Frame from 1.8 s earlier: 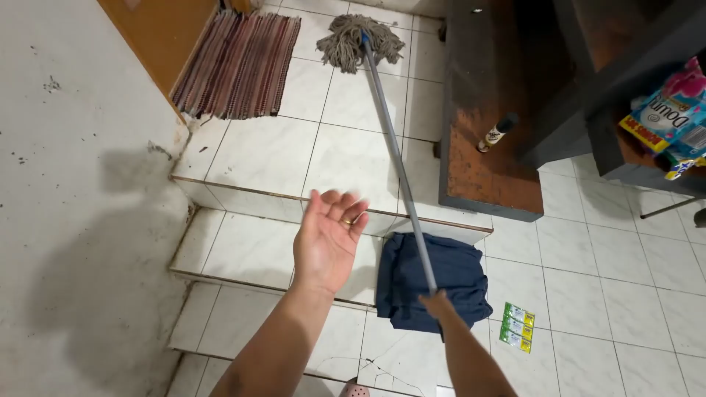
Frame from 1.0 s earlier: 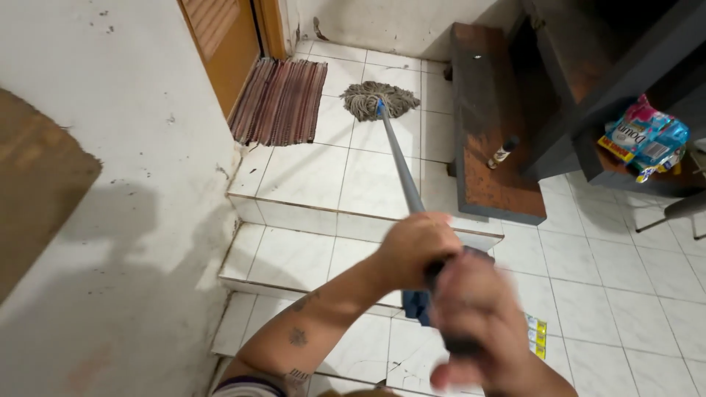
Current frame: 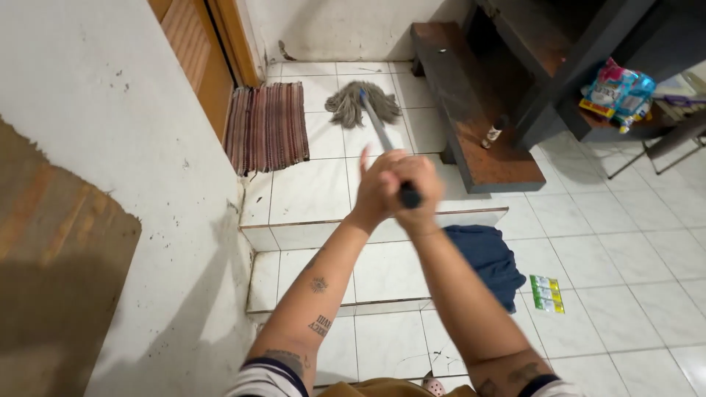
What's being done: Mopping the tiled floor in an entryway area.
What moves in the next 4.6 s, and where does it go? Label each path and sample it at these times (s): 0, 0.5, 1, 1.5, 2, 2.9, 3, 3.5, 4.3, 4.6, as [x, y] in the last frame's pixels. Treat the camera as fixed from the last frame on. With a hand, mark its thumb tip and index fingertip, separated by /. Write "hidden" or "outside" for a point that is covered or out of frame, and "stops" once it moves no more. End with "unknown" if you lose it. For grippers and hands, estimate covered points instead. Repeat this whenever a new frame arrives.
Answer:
string mop with gray handle: [377, 125] [398, 156] [427, 142] [493, 155] [553, 175] [434, 165] [409, 160] [348, 130] [340, 120] [344, 146]
left hand: [404, 176]/[408, 164] [473, 212]/[474, 209] [442, 210]/[441, 177] [529, 220]/[535, 201] [643, 282]/[643, 255] [527, 252]/[537, 238] [514, 243]/[522, 232] [396, 206]/[394, 196] [389, 203]/[386, 176] [410, 219]/[400, 217]
right hand: [384, 173]/[395, 175] [452, 318]/[486, 273] [442, 216]/[454, 196] [550, 251]/[561, 219] [660, 268]/[687, 263] [572, 285]/[590, 277] [535, 272]/[547, 256] [377, 224]/[398, 209] [376, 216]/[391, 195] [402, 277]/[407, 244]

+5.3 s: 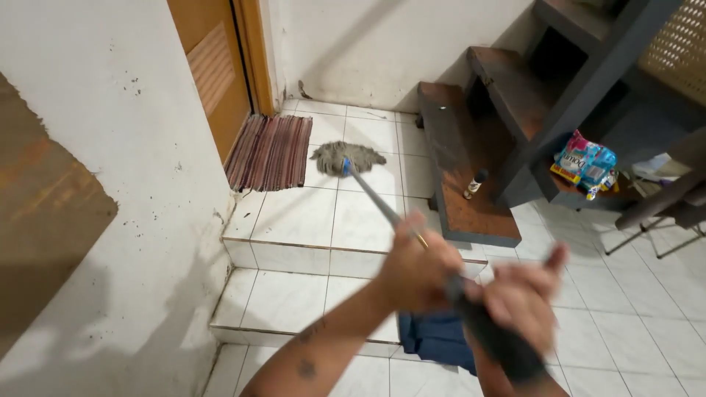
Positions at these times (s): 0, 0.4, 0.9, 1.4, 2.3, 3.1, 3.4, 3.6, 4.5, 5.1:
string mop with gray handle: [370, 193] [370, 174] [417, 204] [363, 166] [281, 159] [388, 206] [391, 187] [388, 180] [334, 167] [312, 152]
left hand: [458, 281]/[453, 259] [387, 251]/[387, 229] [480, 262]/[477, 243] [399, 223]/[397, 196] [345, 218]/[341, 203] [462, 258]/[459, 252] [429, 237]/[430, 221] [418, 243]/[416, 228] [384, 235]/[380, 203] [336, 227]/[332, 190]
right hand: [471, 310]/[484, 300] [396, 282]/[392, 260] [532, 333]/[520, 282] [400, 231]/[406, 213] [291, 289]/[307, 243] [446, 319]/[487, 269] [413, 247]/[422, 241] [400, 253]/[414, 246] [368, 240]/[370, 210] [317, 224]/[323, 207]

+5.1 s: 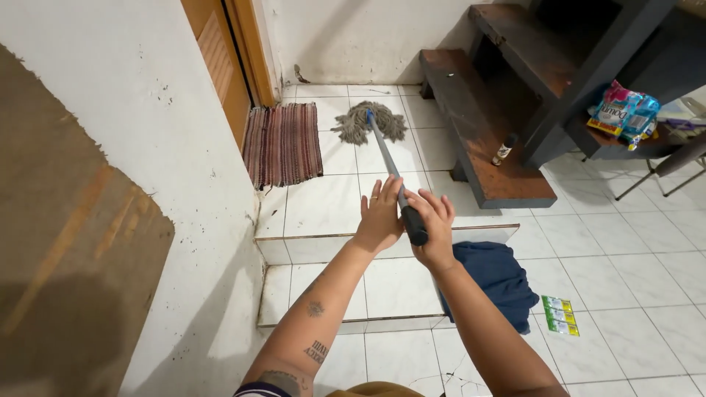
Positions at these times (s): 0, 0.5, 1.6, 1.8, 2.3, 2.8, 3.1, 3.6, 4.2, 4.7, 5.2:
string mop with gray handle: [383, 146] [426, 182] [472, 161] [464, 160] [412, 147] [397, 140] [413, 168] [442, 145] [515, 174] [484, 162] [393, 139]
left hand: [410, 218]/[403, 181] [508, 264]/[500, 253] [486, 233]/[483, 200] [502, 223]/[493, 190] [495, 232]/[481, 199] [463, 243]/[454, 219] [477, 278]/[475, 272] [507, 262]/[495, 253] [610, 250]/[589, 251] [588, 236]/[569, 239] [412, 228]/[406, 221]
right hand: [406, 219]/[408, 200] [512, 289]/[535, 295] [502, 231]/[491, 204] [486, 208]/[477, 185] [411, 180]/[416, 173] [415, 194]/[420, 176] [434, 234]/[419, 235] [457, 225]/[450, 208] [498, 222]/[497, 210] [473, 208]/[471, 193] [389, 218]/[388, 199]

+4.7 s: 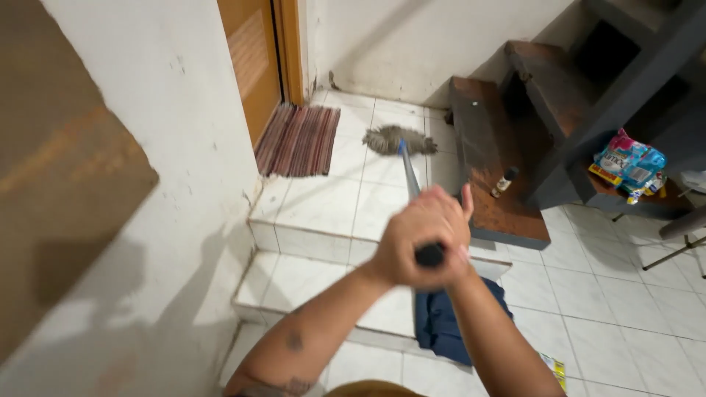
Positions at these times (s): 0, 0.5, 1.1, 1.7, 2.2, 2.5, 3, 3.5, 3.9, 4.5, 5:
string mop with gray handle: [409, 173] [363, 147] [335, 146] [430, 164] [465, 176] [455, 174] [412, 159] [392, 139] [364, 158] [467, 159] [477, 165]
left hand: [462, 252]/[448, 253] [358, 231]/[355, 224] [383, 215]/[370, 202] [492, 236]/[490, 232] [569, 232]/[571, 236] [492, 246]/[489, 241] [536, 220]/[532, 214] [390, 239]/[381, 231] [361, 260]/[383, 246] [535, 262]/[537, 227] [507, 261]/[509, 232]
right hand: [411, 221]/[412, 207] [348, 222]/[352, 203] [386, 178]/[368, 183] [453, 221]/[448, 210] [517, 216]/[493, 209] [458, 232]/[455, 211] [456, 193]/[445, 195] [385, 204]/[385, 198] [388, 194]/[387, 187] [473, 227]/[474, 204] [477, 234]/[477, 202]

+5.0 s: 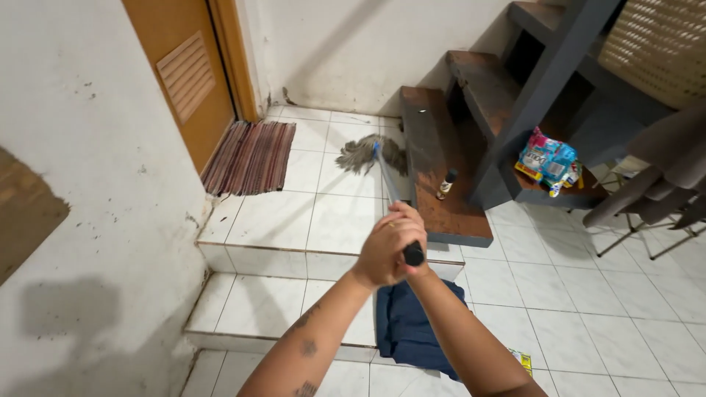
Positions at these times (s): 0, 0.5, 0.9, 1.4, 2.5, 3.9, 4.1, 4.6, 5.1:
string mop with gray handle: [386, 175] [343, 144] [298, 146] [268, 128] [375, 140] [356, 142] [296, 131] [290, 149] [260, 150]
left hand: [413, 275]/[420, 243] [361, 219]/[378, 182] [268, 207]/[292, 183] [207, 237]/[246, 194] [348, 229]/[359, 200] [387, 177]/[383, 174] [382, 155]/[365, 141] [318, 244]/[314, 242] [285, 194]/[274, 179]
right hand: [394, 245]/[395, 213] [367, 187]/[370, 176] [292, 196]/[303, 174] [286, 183]/[291, 178] [343, 199]/[351, 171] [390, 176]/[378, 166] [347, 147]/[355, 139] [294, 193]/[302, 194] [310, 189]/[310, 189]

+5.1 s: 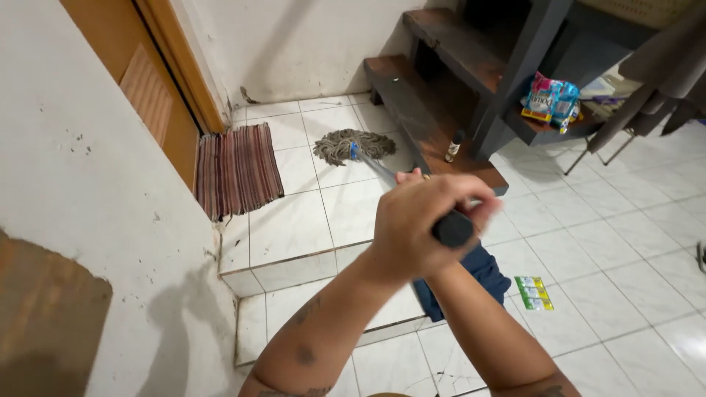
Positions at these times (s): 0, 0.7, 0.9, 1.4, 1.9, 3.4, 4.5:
string mop with gray handle: [377, 167] [501, 156] [522, 166] [452, 143] [386, 151] [463, 168] [389, 129]
left hand: [498, 207]/[482, 195] [631, 194]/[632, 179] outside/[669, 198] [530, 201]/[502, 167] [470, 223]/[449, 185] [703, 259]/[663, 211] [439, 204]/[406, 151]
right hand: [412, 191]/[407, 190] [544, 172]/[514, 169] [538, 192]/[524, 190] [455, 179]/[443, 166] [395, 174]/[391, 162] [489, 164]/[487, 175] [420, 181]/[417, 164]

